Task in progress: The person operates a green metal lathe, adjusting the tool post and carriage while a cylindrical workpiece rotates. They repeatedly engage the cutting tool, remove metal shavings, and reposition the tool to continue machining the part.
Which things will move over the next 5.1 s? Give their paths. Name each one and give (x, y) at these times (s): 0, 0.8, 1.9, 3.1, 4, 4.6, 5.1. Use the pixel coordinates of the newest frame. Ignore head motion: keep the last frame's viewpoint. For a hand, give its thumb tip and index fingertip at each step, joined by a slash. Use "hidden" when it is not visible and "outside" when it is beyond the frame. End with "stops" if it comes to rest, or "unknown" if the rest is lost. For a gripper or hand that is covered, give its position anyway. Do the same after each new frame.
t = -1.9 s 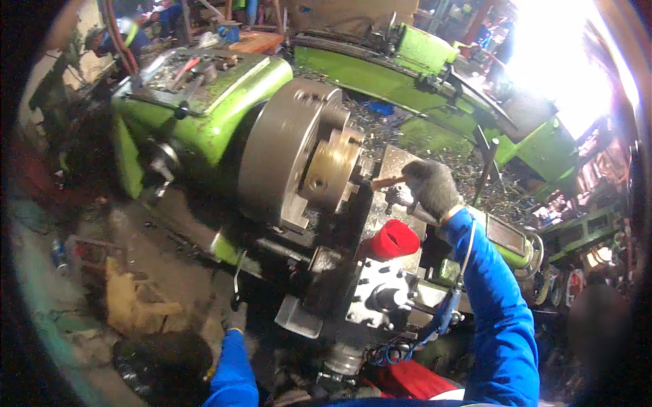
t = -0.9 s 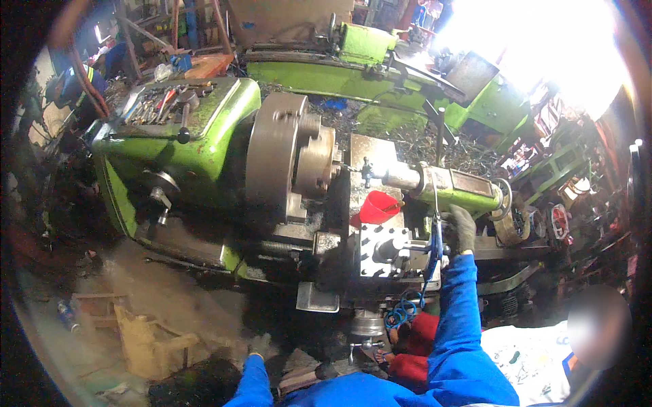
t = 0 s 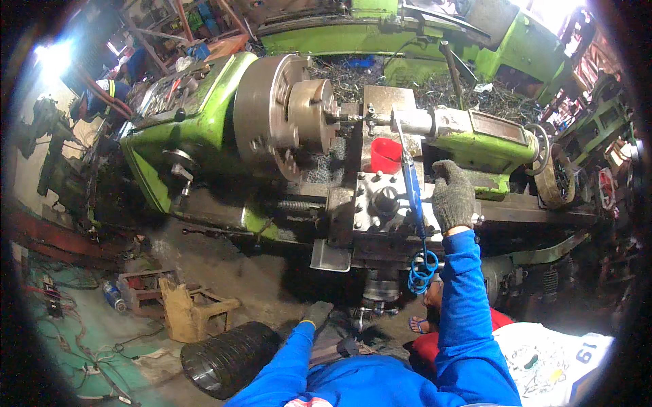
left hand: (330, 308)/(327, 306) (325, 308)/(324, 306) (311, 302)/(306, 303) (315, 299)/(310, 300) (310, 306)/(306, 308) stops

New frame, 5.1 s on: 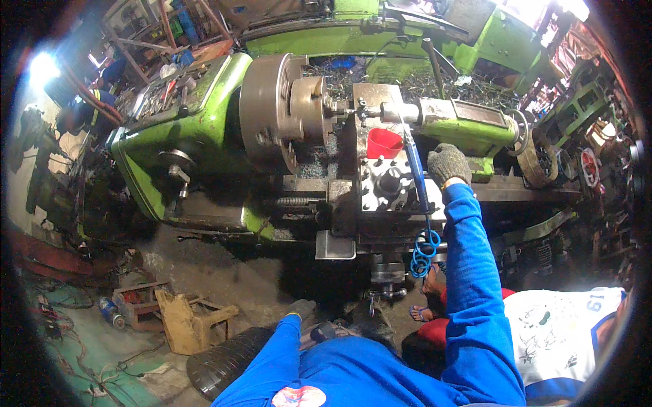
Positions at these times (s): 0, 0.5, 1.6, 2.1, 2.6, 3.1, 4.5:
left hand: (313, 303)/(309, 305) (316, 302)/(312, 301) (310, 296)/(303, 298) (304, 300)/(299, 301) (306, 301)/(300, 302) (305, 300)/(300, 303) (285, 366)/(283, 366)

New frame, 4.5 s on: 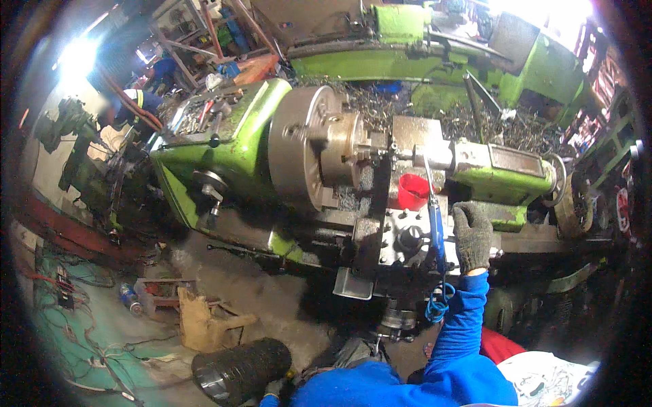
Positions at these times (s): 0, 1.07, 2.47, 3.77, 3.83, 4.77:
left hand: (288, 379)/(286, 378) (285, 359)/(287, 355) (292, 376)/(287, 375) (294, 373)/(292, 369) (294, 369)/(292, 365) (292, 345)/(292, 342)
right hand: (458, 210)/(458, 208) (459, 204)/(459, 202) (434, 189)/(435, 184) (466, 206)/(465, 198) (464, 207)/(463, 200) (468, 203)/(471, 203)

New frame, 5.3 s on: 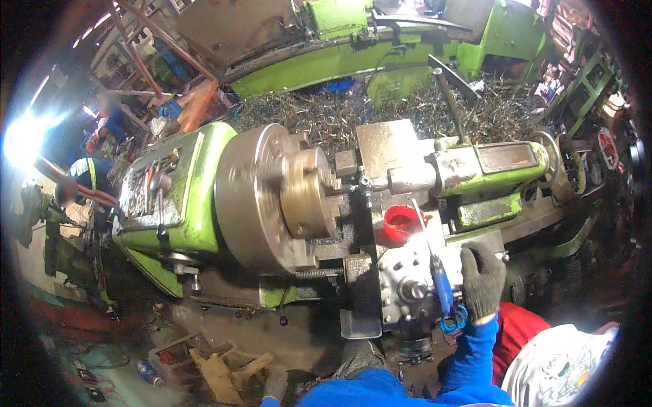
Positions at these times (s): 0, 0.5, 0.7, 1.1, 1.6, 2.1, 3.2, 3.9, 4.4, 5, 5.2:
left hand: (288, 377)/(288, 374) (294, 367)/(295, 364) (289, 368)/(290, 365) (299, 361)/(298, 356) (309, 383)/(310, 378) (310, 377)/(309, 373) (353, 348)/(348, 346) (351, 343)/(343, 340) (353, 347)/(349, 344) (342, 366)/(339, 364) (348, 351)/(344, 350)
right hand: (467, 253)/(468, 250) (476, 254)/(475, 251) (473, 254)/(472, 251) (471, 237)/(473, 233) (469, 226)/(479, 222) (463, 229)/(470, 224) (470, 249)/(470, 245) (470, 250)/(470, 246) (465, 240)/(463, 233) stops

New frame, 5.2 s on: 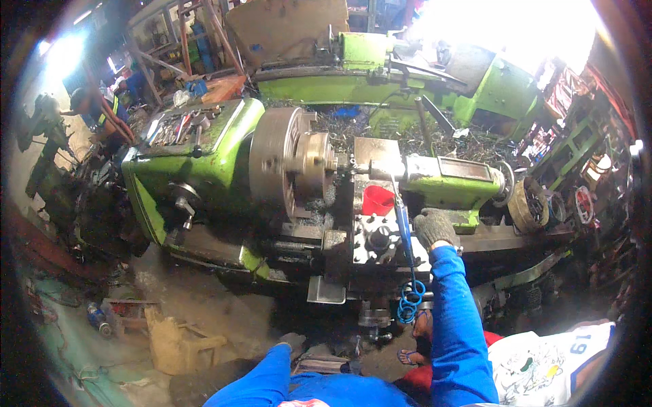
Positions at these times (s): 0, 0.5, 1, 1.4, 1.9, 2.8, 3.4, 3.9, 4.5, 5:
blue air blow gun with coiled hose: (403, 225) (403, 225) (403, 225) (403, 225) (403, 225) (403, 225) (403, 225) (420, 219) (408, 168) (365, 180)
bent metal lathe control lever with black knob: (254, 275) (254, 275) (254, 275) (254, 275) (256, 276) (266, 280) (267, 286) stops
left hand: (304, 339)/(301, 340) (309, 340)/(309, 338) (306, 330)/(301, 329) (282, 310)/(289, 316) (246, 280)/(252, 279) (278, 304)/(270, 295) (299, 323)/(295, 321) (393, 257)/(386, 231) (397, 243)/(388, 227) (397, 241)/(391, 228)
right hand: (422, 218)/(424, 217) (423, 221)/(426, 224) (425, 219)/(428, 222) (437, 234)/(448, 223) (381, 382)/(384, 379) (388, 376)/(392, 375) (414, 308)/(432, 300) (411, 228)/(424, 210) (405, 181)/(402, 159) (368, 192)/(359, 169)

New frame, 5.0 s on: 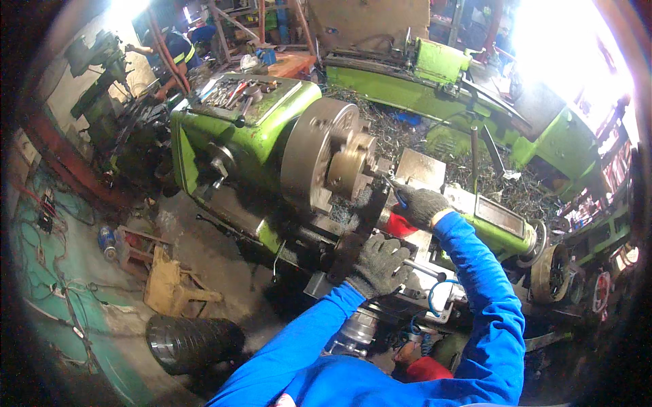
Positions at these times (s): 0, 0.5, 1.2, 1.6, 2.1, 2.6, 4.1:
right hand: (397, 210)/(397, 183) (394, 206)/(397, 186) (393, 206)/(399, 187) (393, 205)/(401, 190) (399, 204)/(402, 191) (398, 205)/(404, 193) (392, 210)/(400, 199)

